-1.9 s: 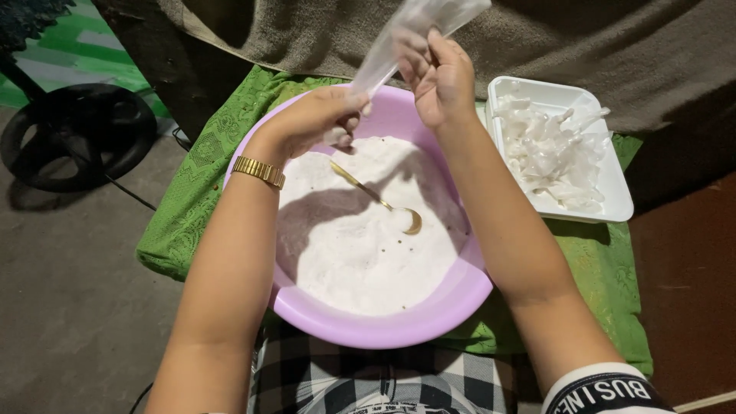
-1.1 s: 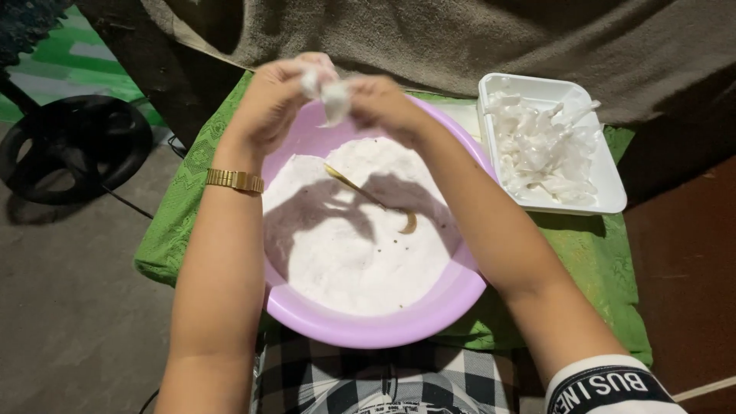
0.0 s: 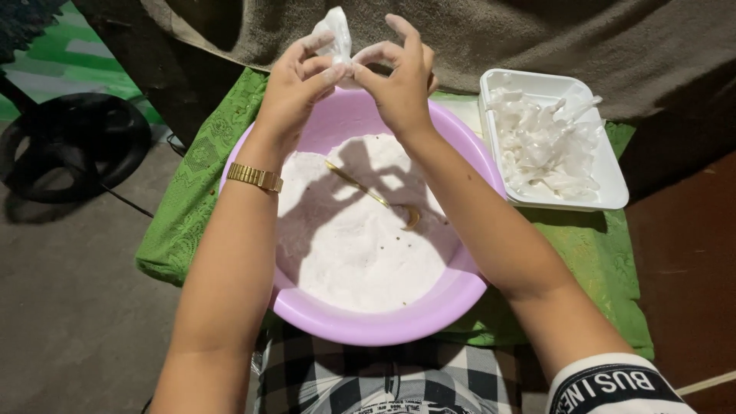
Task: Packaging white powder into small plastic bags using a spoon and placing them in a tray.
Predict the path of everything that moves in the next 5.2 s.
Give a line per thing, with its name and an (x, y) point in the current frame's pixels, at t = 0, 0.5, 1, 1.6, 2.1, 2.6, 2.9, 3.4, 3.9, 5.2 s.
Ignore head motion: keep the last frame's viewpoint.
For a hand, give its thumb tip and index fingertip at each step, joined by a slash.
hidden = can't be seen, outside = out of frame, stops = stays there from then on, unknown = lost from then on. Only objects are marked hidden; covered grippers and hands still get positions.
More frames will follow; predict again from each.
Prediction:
gold spoon: (377, 195) (377, 195) (377, 195) (377, 195) (377, 195) (377, 195) (377, 195) (377, 195) (371, 195) (364, 110)
small clear plastic bag: (338, 52) (324, 60) (345, 60) hidden hidden hidden hidden hidden hidden hidden
small clear plastic bag: hidden hidden hidden hidden hidden (400, 44) (308, 84) (281, 103) (298, 110) (297, 116)
left hand: (346, 69)/(334, 37) (346, 76)/(330, 41) (354, 94)/(329, 29) (325, 38)/(329, 64) (299, 31)/(310, 30) (324, 68)/(327, 66) (292, 28)/(336, 75) (284, 44)/(291, 42) (288, 41)/(297, 66) (315, 62)/(298, 98)
right hand: (345, 66)/(381, 21) (352, 82)/(352, 77) (365, 57)/(360, 57) outside (382, 96)/(378, 87) (411, 37)/(411, 33) (313, 105)/(308, 99) (292, 190)/(291, 186) (333, 176)/(353, 175) (390, 68)/(379, 78)

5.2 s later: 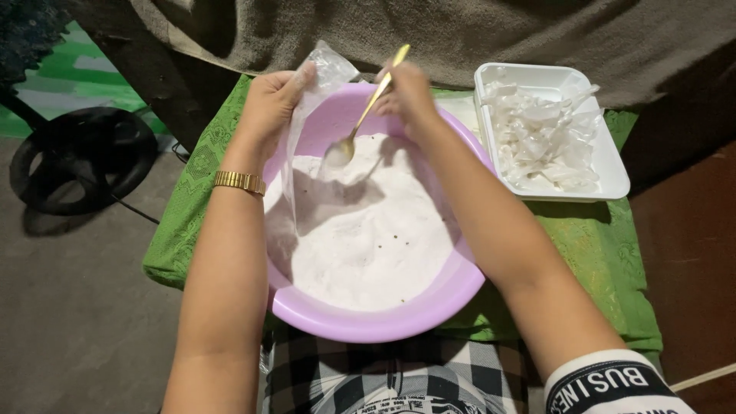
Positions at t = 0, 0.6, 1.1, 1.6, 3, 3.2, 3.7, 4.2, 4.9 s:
gold spoon: (366, 112) (430, 47) (419, 47) (424, 52) (411, 58) (417, 44) (414, 37) (414, 85) (370, 198)
small clear plastic bag: (299, 121) (304, 131) (311, 125) (315, 115) (307, 103) (306, 105) (314, 119) (303, 113) (341, 100)
left hand: (315, 67)/(299, 103) (329, 77)/(319, 112) (329, 76)/(304, 113) (322, 76)/(316, 75) (315, 56)/(299, 99) (317, 62)/(306, 105) (332, 64)/(322, 100) (305, 52)/(307, 46) (366, 91)/(367, 74)
right hand: (390, 68)/(379, 79) (493, 4)/(476, 22) outside/(457, 18) outside/(461, 7) (482, 11)/(460, 32) outside/(480, 19) outside outside/(439, 4) (364, 118)/(338, 95)

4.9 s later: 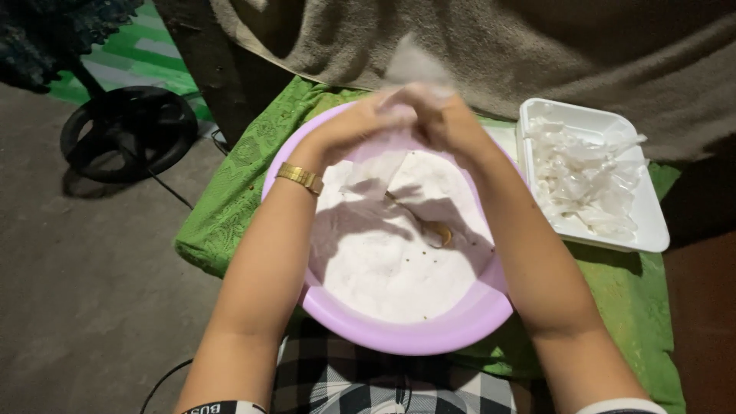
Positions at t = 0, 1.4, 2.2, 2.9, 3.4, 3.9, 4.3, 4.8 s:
small clear plastic bag: (397, 115) (401, 111) (404, 103) (429, 83) (418, 80) (402, 83) (410, 93) (423, 94)
left hand: (425, 110)/(427, 94) (404, 87)/(407, 82) (402, 109)/(400, 103) (408, 109)/(410, 106) (423, 101)/(420, 93) (422, 90)/(422, 87) (417, 108)/(413, 106) (429, 115)/(422, 110)
right hand: (414, 135)/(393, 109) (386, 147)/(380, 143) (395, 121)/(411, 111) (413, 104)/(424, 109) (424, 101)/(452, 67) (424, 93)/(435, 97) (421, 104)/(427, 99) (442, 76)/(445, 81)

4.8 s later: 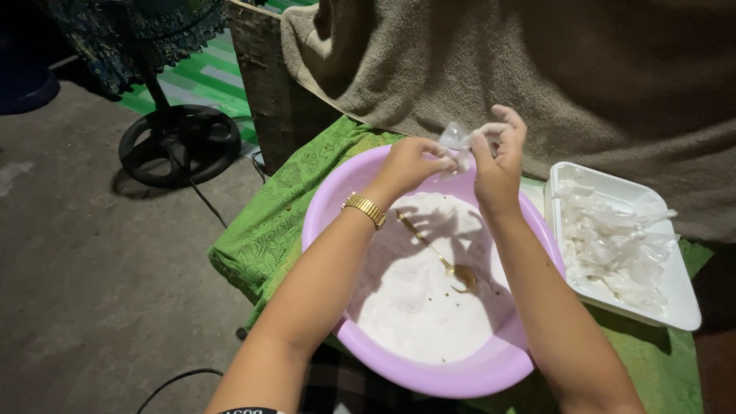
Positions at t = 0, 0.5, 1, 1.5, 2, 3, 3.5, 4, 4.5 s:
small clear plastic bag: (455, 147) (656, 118) hidden hidden hidden hidden hidden hidden hidden
small clear plastic bag: hidden hidden hidden hidden (490, 120) (431, 137) (444, 124) (469, 163) (411, 166)
left hand: (458, 167)/(452, 161) (430, 121)/(414, 107) (405, 169)/(381, 142) (403, 168)/(387, 146) (431, 153)/(422, 143) (446, 139)/(442, 127) (416, 132)/(401, 95) (409, 95)/(405, 76) (437, 144)/(434, 134)
right hand: (475, 134)/(478, 139) (668, 130)/(669, 132) (484, 159)/(486, 150) (473, 168)/(476, 165) (505, 120)/(506, 117) (433, 177)/(436, 162) (502, 126)/(494, 133) (512, 118)/(505, 135) (464, 140)/(465, 131)

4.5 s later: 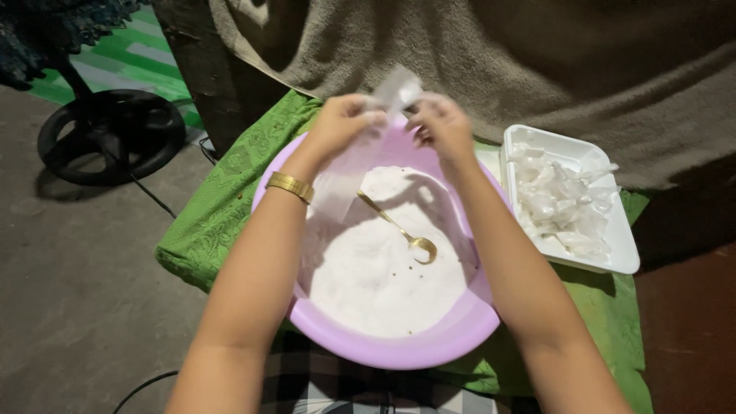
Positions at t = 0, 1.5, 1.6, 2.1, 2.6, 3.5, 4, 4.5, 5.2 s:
gold spoon: (397, 227) (409, 147) (433, 129) (486, 105) (506, 78) (427, 144) (504, 91) (497, 90) (398, 224)
small clear plastic bag: (366, 140) (348, 126) (349, 128) (364, 140) (354, 143) (361, 128) (369, 141) (376, 148) (374, 122)
left hand: (390, 116)/(387, 105) (370, 90)/(355, 123) (370, 92)/(349, 125) (381, 118)/(337, 135) (383, 115)/(381, 118) (373, 91)/(365, 117) (389, 105)/(356, 134) (398, 117)/(375, 145) (373, 98)/(372, 90)
right hand: (419, 109)/(418, 100) (434, 111)/(435, 111) (469, 103)/(464, 101) (547, 79)/(529, 87) (590, 63)/(565, 65) (454, 109)/(452, 110) (583, 72)/(565, 82) (575, 59)/(553, 63) (397, 152)/(387, 96)

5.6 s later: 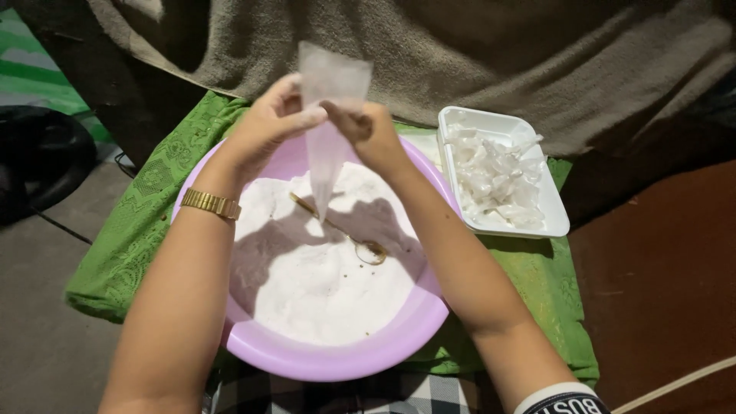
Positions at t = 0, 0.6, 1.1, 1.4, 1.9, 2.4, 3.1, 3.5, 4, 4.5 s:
small clear plastic bag: (328, 127) (336, 92) (353, 94) (372, 115) (347, 147) (311, 117) (319, 109) (339, 98) (320, 113) (320, 112)
left hand: (328, 117)/(328, 88) (340, 144)/(342, 149) (354, 141)/(334, 160) (356, 128)/(340, 153) (331, 147)/(315, 165) (305, 126)/(300, 122) (318, 117)/(317, 112) (318, 120)/(323, 101) (330, 111)/(320, 88) (322, 104)/(292, 76)
right hand: (324, 109)/(315, 120) (324, 117)/(322, 114) (336, 93)/(332, 109) (391, 77)/(391, 96) (384, 76)/(395, 60) (327, 132)/(324, 135) (312, 122)/(323, 122) (318, 118)/(327, 118) (333, 111)/(351, 91) (324, 107)/(325, 105)

